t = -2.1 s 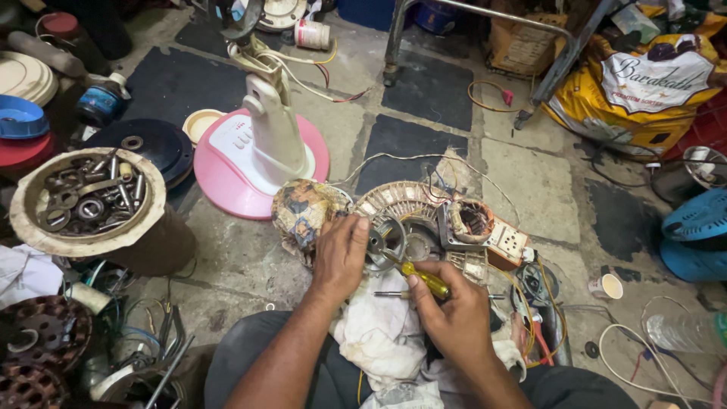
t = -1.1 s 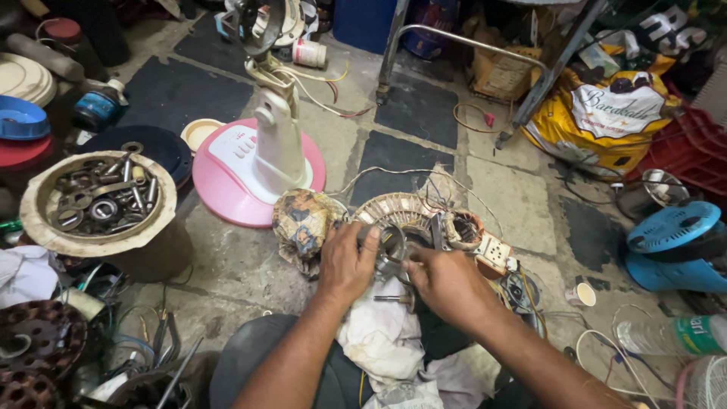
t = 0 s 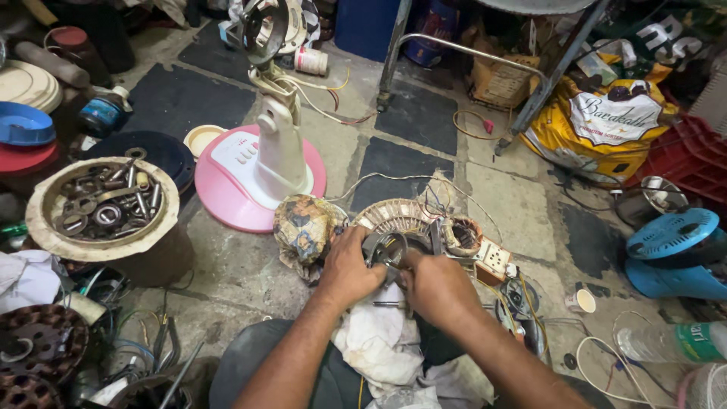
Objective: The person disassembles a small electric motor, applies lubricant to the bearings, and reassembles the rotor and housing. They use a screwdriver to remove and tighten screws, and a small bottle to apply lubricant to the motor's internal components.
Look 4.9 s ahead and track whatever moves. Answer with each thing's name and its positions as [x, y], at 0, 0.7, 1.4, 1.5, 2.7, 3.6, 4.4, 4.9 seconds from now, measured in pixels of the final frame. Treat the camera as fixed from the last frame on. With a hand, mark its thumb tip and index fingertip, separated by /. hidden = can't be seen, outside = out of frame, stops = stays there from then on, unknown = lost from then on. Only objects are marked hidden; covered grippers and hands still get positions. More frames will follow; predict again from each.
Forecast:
right hand: [406, 276]/[410, 269] [415, 284]/[401, 265] [393, 271]/[391, 266] [390, 266]/[386, 272] [390, 263]/[397, 240] [378, 249]/[384, 243] stops

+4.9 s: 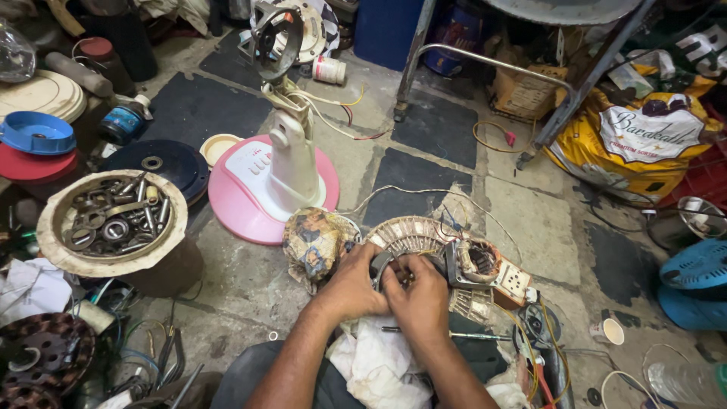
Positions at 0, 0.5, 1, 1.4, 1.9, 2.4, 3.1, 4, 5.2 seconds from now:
round metal motor end cover: [389, 270] [394, 275] [389, 272] [391, 263] [362, 241] [375, 260] [378, 262] [349, 251] [393, 281]
small tan felt ring: hidden hidden hidden [390, 263] [368, 244] [384, 265] [389, 267] [367, 261] [400, 282]
left hand: [390, 302]/[380, 253] [398, 309]/[377, 251] [401, 318]/[376, 253] [390, 292]/[390, 242] [335, 233]/[367, 241] [359, 241]/[387, 258] [366, 243]/[387, 260] [341, 248]/[361, 244] [394, 278]/[389, 267]
right hand: [388, 270]/[396, 266] [414, 272]/[411, 264] [390, 278]/[401, 261] [465, 332]/[470, 328] [408, 377]/[420, 359] [487, 301]/[491, 300] [487, 317]/[486, 309] outside outside

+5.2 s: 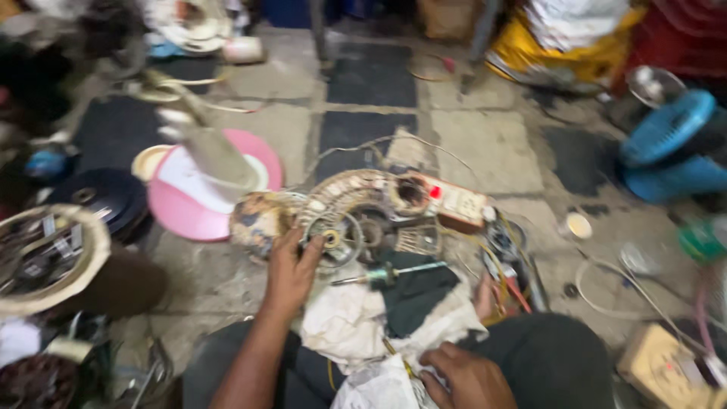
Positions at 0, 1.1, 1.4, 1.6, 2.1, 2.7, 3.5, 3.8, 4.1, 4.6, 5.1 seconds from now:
round metal motor end cover: [333, 241] [285, 249] [267, 268] [262, 245] [300, 235] [298, 274] [325, 276] stops
green motor rotor with steel shaft: [381, 276] [381, 276] [381, 276] [381, 276] [381, 276] [381, 276] [391, 270] [375, 245] [367, 248] [367, 256] [377, 271]
small tan felt ring: [331, 240] [302, 239] [297, 255] [295, 265] [259, 264] [270, 276] hidden hidden hidden hidden hidden
small metal bushing: hidden hidden hidden hidden hidden hidden [503, 264] [479, 266] [444, 270] [436, 271] [425, 277]
left hand: [320, 238]/[318, 229] [261, 229]/[284, 224] [265, 247]/[283, 238] [271, 246]/[294, 234] [250, 249]/[254, 228] [260, 264]/[268, 237] [386, 287]/[387, 262] [390, 252]/[382, 232] [359, 251]/[377, 247] [360, 267]/[356, 241] [373, 286]/[368, 255]
right hand: [424, 377]/[423, 360] [305, 258]/[313, 235] [294, 303]/[276, 270] [308, 247]/[316, 236] [332, 233]/[337, 221] [324, 256]/[331, 245] [517, 268]/[504, 258] [482, 275]/[474, 263] [449, 285]/[451, 262] [436, 289]/[444, 262] [416, 282]/[410, 286]

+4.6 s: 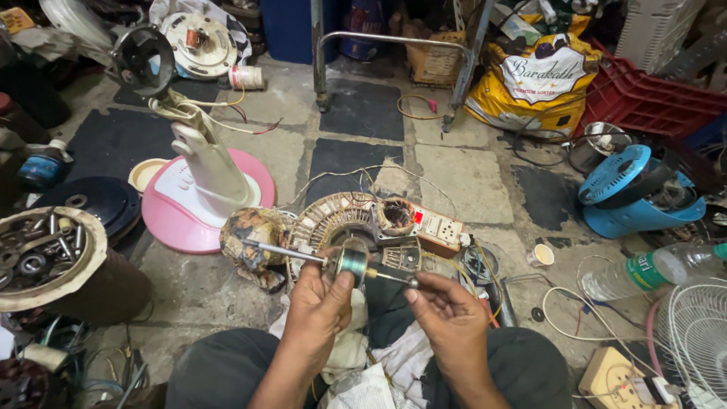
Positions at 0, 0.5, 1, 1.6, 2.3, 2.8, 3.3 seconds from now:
round metal motor end cover: [313, 279] [313, 279] [313, 279] [313, 279] [298, 281] [280, 306] [292, 309]
green motor rotor with steel shaft: [352, 265] [357, 280] [356, 286] [389, 338] [350, 286] hidden hidden
small metal bushing: [413, 283] [403, 286] [392, 290] hidden hidden hidden hidden
left hand: [345, 272]/[343, 251] [356, 290]/[353, 264] [344, 294]/[363, 283] [410, 359]/[386, 332] [298, 277]/[287, 264] [294, 310]/[280, 301] [307, 318]/[291, 305]
right hand: [413, 299]/[421, 275] [395, 293]/[389, 297] [386, 304]/[391, 282] [413, 322]/[398, 315] [365, 282]/[371, 266] [309, 309]/[305, 289] [327, 296]/[329, 279]

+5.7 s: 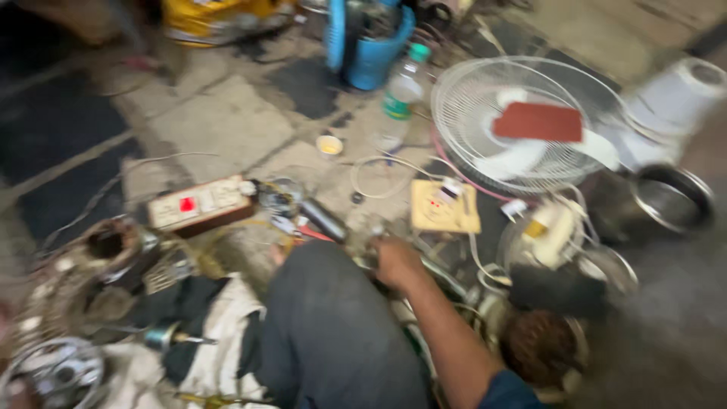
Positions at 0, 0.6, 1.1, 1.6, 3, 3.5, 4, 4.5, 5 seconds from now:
round metal motor end cover: [51, 376] [97, 385] [88, 369] [84, 375] [84, 375] [81, 367] [83, 360] stops
small lubricant bottle with blue nozzle: hidden hidden [364, 198] [127, 356] [120, 346] [151, 324] [96, 321] [90, 324] [96, 320]
left hand: [32, 387]/[49, 380] [47, 394]/[48, 386] [29, 380]/[72, 386] [23, 405]/[59, 390] outside [97, 390]/outside stops
right hand: [373, 262]/[369, 248] [380, 254]/[378, 240] [349, 220]/[349, 189] [123, 370]/[117, 349] [116, 359]/[111, 339] [156, 345]/[143, 303] [101, 341]/[94, 297] [94, 343]/[86, 302] [100, 337]/[90, 299]

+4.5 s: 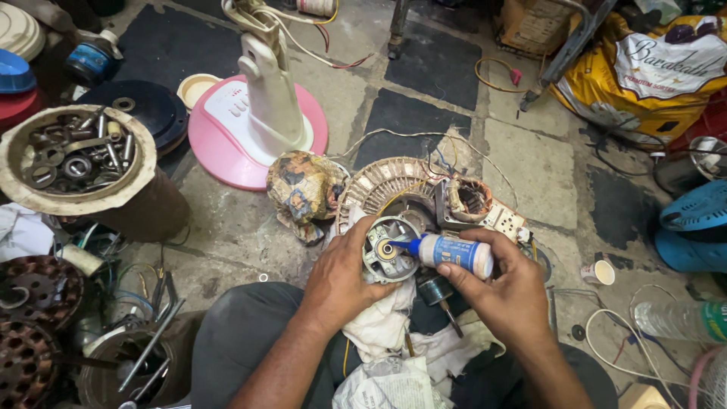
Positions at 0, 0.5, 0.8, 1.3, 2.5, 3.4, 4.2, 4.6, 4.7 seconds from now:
small lubricant bottle with blue nozzle: [452, 254] [459, 258] [451, 264] [441, 249] [437, 252] [451, 259] [434, 251] [439, 241] [443, 242]
right hand: [445, 269]/[462, 239] [452, 271]/[467, 241] [444, 279]/[460, 247] [432, 261]/[450, 231] [430, 263]/[444, 235] [444, 267]/[460, 241] [426, 262]/[441, 237] [430, 251]/[449, 224] [434, 251]/[452, 225]

